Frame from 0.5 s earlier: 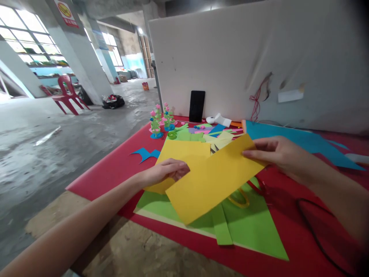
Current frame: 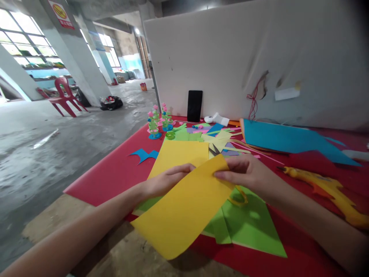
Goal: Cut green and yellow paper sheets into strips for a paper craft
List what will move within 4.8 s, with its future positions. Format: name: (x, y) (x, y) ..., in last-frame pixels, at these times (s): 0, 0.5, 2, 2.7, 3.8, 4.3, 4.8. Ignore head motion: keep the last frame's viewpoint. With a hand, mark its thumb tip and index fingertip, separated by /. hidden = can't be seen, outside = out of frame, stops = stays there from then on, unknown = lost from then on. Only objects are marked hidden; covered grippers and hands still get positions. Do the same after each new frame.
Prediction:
yellow paper piece: (186, 206) (187, 198) (207, 195) (207, 197) (207, 197) (207, 197) (211, 189)
left hand: (194, 173)/(198, 175) (223, 180)/(230, 178) (243, 162)/(263, 155) (243, 160)/(260, 163) (246, 162)/(260, 164) (247, 164)/(261, 166) (236, 153)/(232, 160)
right hand: (216, 174)/(207, 171) (224, 165)/(216, 161) (253, 162)/(254, 160) (254, 163)/(255, 157) (254, 162)/(253, 155) (254, 160)/(252, 156) (248, 145)/(248, 147)

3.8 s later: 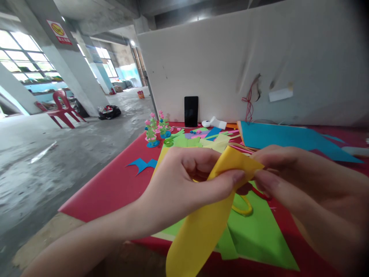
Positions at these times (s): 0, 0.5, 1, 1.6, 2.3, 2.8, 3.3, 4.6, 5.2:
yellow paper piece: (206, 215) (206, 216) (211, 203) (192, 229) (193, 209) (189, 246) (186, 210) (189, 210) (192, 225)
left hand: (245, 176)/(260, 177) (246, 178)/(261, 178) (235, 163)/(231, 169) (232, 202)/(214, 204) (196, 203)/(187, 212) (206, 227)/(200, 238) (190, 204)/(181, 216) (192, 203)/(186, 214) (200, 212)/(195, 222)
right hand: (253, 173)/(251, 168) (253, 172)/(251, 168) (246, 153)/(246, 156) (226, 194)/(228, 200) (257, 173)/(267, 184) (209, 231)/(219, 240) (249, 163)/(249, 167) (239, 165)/(238, 166) (219, 200)/(216, 208)

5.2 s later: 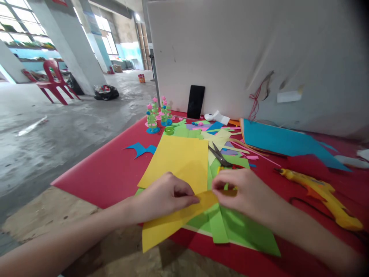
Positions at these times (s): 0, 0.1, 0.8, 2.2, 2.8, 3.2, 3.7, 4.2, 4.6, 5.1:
yellow paper piece: (189, 210) (190, 195) (193, 198) (210, 177) (230, 168) (201, 193) (200, 197) (211, 166) (203, 187) (201, 197)
left hand: (198, 199)/(192, 208) (194, 187)/(188, 196) (193, 190)/(194, 194) (180, 171)/(185, 171) (168, 157)/(172, 156) (195, 188)/(203, 182) (197, 196)/(199, 193) (169, 157)/(172, 157) (190, 176)/(196, 169) (197, 195)/(202, 193)
right hand: (217, 190)/(214, 196) (229, 173)/(224, 179) (213, 187)/(208, 194) (233, 178)/(232, 189) (257, 167)/(252, 170) (213, 189)/(209, 198) (206, 196)/(207, 205) (238, 167)/(236, 175) (216, 187)/(211, 193) (208, 194)/(206, 200)

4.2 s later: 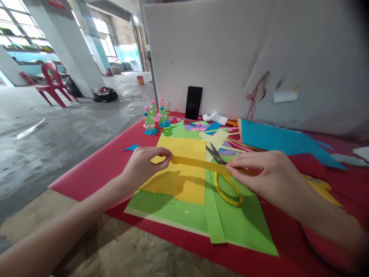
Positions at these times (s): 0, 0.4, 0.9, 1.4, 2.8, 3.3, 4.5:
yellow paper piece: (208, 166) (200, 187) (198, 197) (210, 170) (210, 173) (204, 170) (201, 186)
left hand: (166, 158)/(169, 158) (187, 176)/(192, 169) (194, 195)/(198, 193) (161, 148)/(163, 148) (168, 149)/(175, 151) (188, 188)/(191, 187) (186, 187)/(190, 187)
right hand: (234, 167)/(232, 175) (212, 187)/(208, 194) (204, 194)/(202, 201) (227, 172)/(221, 176) (231, 169)/(225, 173) (225, 167)/(216, 151) (212, 182)/(211, 185)

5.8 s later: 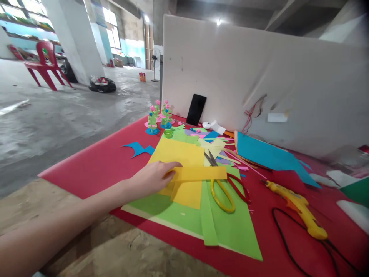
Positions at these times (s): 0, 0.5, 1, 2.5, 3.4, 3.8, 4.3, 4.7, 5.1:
yellow paper piece: (193, 173) (193, 174) (196, 173) (198, 165) (196, 168) (196, 191) (198, 180) (204, 173) (212, 190)
left hand: (174, 171)/(181, 167) (175, 171)/(180, 167) (175, 172)/(183, 167) (178, 165)/(181, 166) (177, 167)/(187, 161) (189, 194)/(197, 191) (180, 173)/(184, 170) (171, 159)/(172, 157) (187, 182)/(195, 165)

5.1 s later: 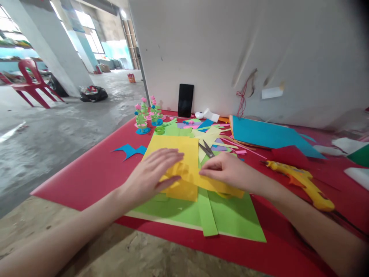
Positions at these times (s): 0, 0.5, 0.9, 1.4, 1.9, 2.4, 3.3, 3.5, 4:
yellow paper piece: (205, 180) (202, 181) (195, 158) (194, 167) (186, 184) (190, 184) (203, 150) (210, 134) (208, 148)
left hand: (177, 176)/(182, 158) (184, 189)/(188, 169) (180, 175)/(177, 160) (184, 182)/(183, 168) (173, 166)/(178, 174) (185, 187)/(188, 188) (170, 166)/(168, 166) (150, 146)/(157, 143) (223, 157)/(226, 132)
right hand: (202, 172)/(205, 182) (203, 157)/(198, 170) (207, 166)/(197, 146) (193, 176)/(189, 159) (194, 174)/(189, 167) (195, 168)/(192, 159) (238, 131)/(237, 133) (241, 124)/(238, 125) (222, 139)/(211, 140)

